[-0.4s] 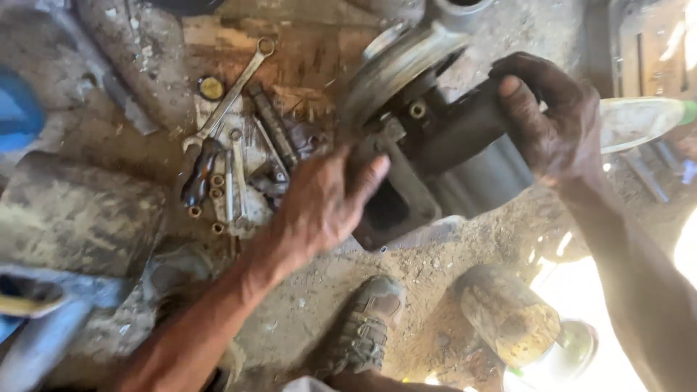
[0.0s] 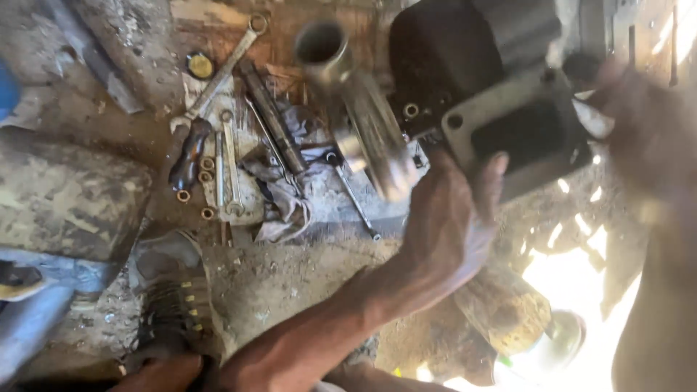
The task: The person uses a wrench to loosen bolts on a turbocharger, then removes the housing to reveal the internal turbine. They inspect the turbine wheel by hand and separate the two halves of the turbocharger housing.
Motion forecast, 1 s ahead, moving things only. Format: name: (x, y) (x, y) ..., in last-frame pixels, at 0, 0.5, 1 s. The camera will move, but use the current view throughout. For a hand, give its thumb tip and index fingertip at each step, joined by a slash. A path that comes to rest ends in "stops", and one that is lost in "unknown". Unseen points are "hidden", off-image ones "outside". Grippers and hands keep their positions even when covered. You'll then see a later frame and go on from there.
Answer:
metal turbocharger: (446, 109) (453, 129) (479, 161)
left hand: (493, 169)/(483, 149) (546, 187)/(515, 170) (500, 228)/(499, 210)
right hand: (577, 90)/(551, 85) (481, 100)/(551, 87) (678, 227)/(687, 193)

